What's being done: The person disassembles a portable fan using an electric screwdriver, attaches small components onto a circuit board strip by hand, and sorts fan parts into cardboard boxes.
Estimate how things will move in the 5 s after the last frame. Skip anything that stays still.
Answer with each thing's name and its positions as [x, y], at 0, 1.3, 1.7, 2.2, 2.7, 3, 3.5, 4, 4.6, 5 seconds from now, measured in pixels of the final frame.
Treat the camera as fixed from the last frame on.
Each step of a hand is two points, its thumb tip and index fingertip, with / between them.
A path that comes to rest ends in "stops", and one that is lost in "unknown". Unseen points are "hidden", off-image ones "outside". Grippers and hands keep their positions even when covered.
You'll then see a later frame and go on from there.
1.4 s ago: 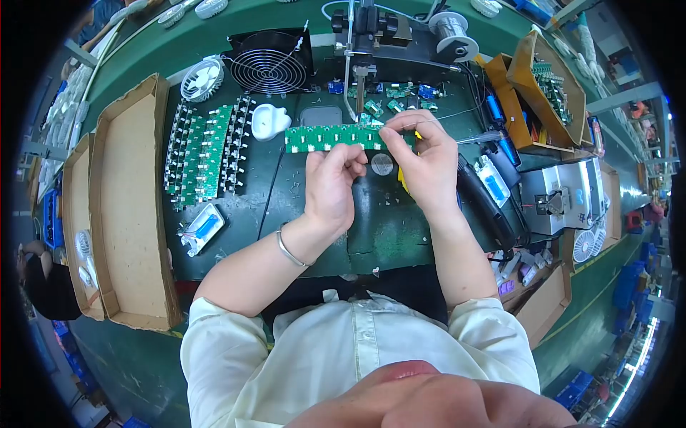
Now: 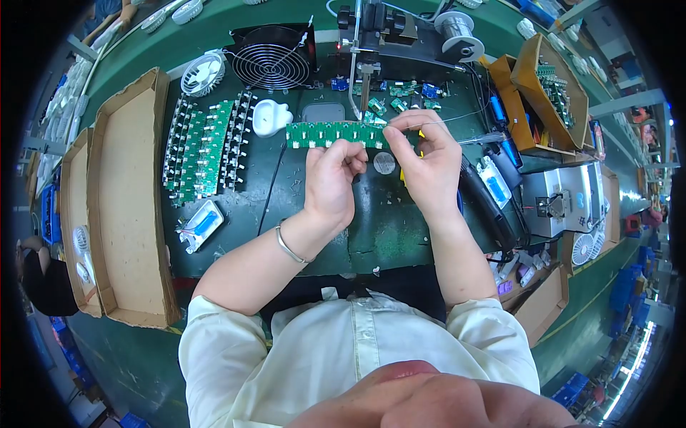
left hand: [352, 142]/[357, 152] [351, 141]/[354, 147] [350, 138]/[354, 147] [349, 141]/[353, 151] [344, 140]/[347, 155] [342, 142]/[345, 151] [340, 139]/[339, 147] [338, 141]/[338, 149] [337, 141]/[334, 152] [358, 136]/[361, 144]
right hand: [390, 133]/[396, 130] [389, 130]/[393, 127] [387, 132]/[390, 126] [393, 131]/[395, 128] [390, 130]/[390, 126] [387, 130]/[388, 126] [384, 130]/[389, 127] [385, 130]/[386, 126] [382, 129]/[384, 125] [381, 131]/[381, 128]

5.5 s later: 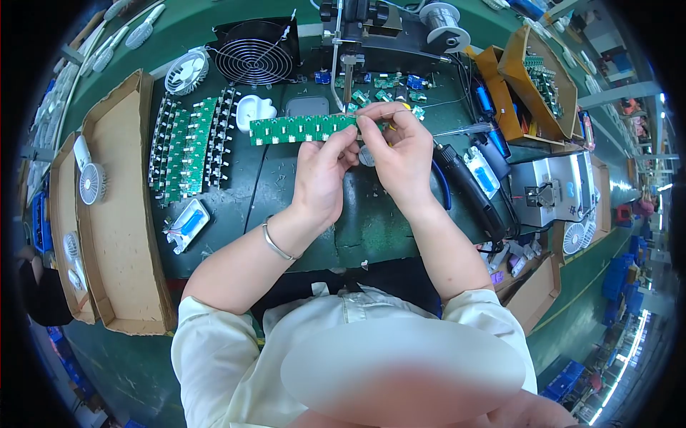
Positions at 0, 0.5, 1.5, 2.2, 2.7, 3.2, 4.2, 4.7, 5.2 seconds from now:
green circuit board strip: [317, 127] [315, 125] [315, 126] [317, 121] [313, 123] [308, 125] [306, 125] stops
left hand: [351, 129]/[356, 133] [350, 127]/[356, 133] [345, 128]/[350, 136] [353, 124]/[352, 130] [359, 132]/[356, 132] [343, 130]/[345, 132] [342, 132]/[346, 139] [342, 132]/[346, 136] [336, 133]/[341, 135]
right hand: [365, 122]/[365, 117] [366, 121]/[367, 116] [366, 122]/[369, 116] [379, 138]/[382, 130] [380, 136]/[381, 133] [388, 121]/[387, 117] [382, 123]/[380, 117] stops

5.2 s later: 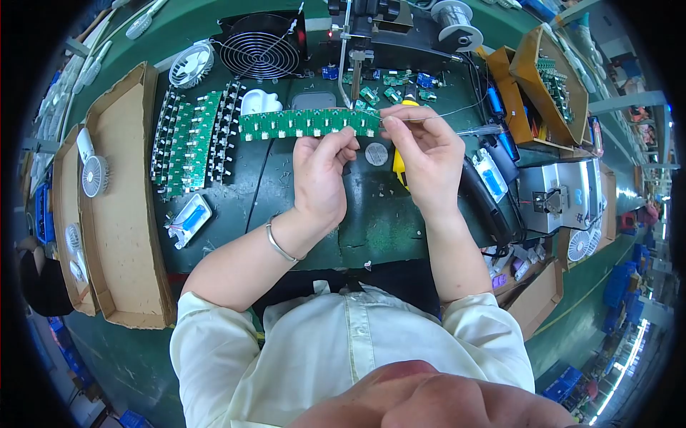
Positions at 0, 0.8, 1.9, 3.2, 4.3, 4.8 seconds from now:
green circuit board strip: [309, 123] [304, 122] [311, 125] [294, 126] stops

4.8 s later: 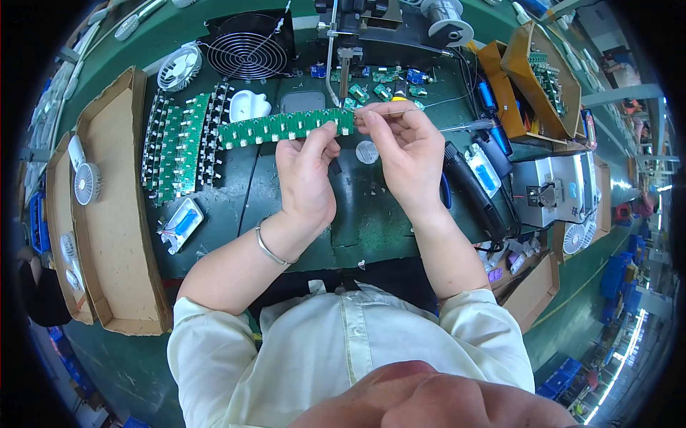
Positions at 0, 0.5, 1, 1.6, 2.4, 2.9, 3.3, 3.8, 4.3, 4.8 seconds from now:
green circuit board strip: [286, 126] [284, 127] [283, 127] [281, 126] [279, 126] [287, 130] [284, 130] [428, 198] [552, 82] [552, 82]
thin solder wire: [430, 106] [431, 107] [432, 106] [430, 101] [436, 101] [440, 101] [454, 95] hidden hidden hidden
left hand: [327, 125]/[327, 130] [326, 125]/[325, 129] [323, 126]/[325, 130] [322, 123]/[322, 129] [321, 125]/[320, 128] [325, 129]/[326, 136] [337, 137]/[338, 143] [484, 264]/[482, 244] [592, 133]/[578, 126] unknown

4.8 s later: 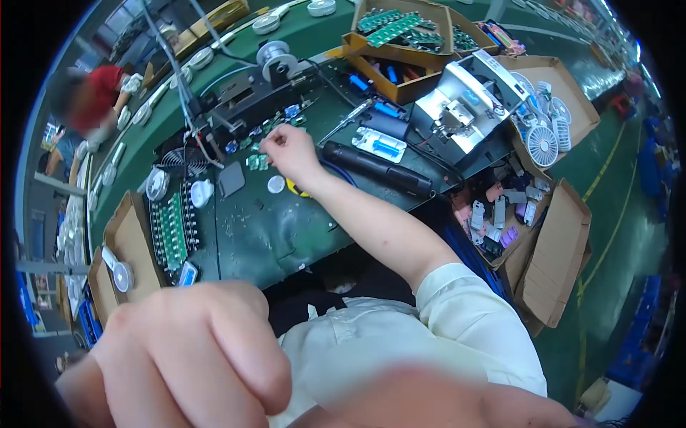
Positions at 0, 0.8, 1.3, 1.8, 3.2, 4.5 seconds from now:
thin solder wire: hidden [301, 108] [285, 117] stops

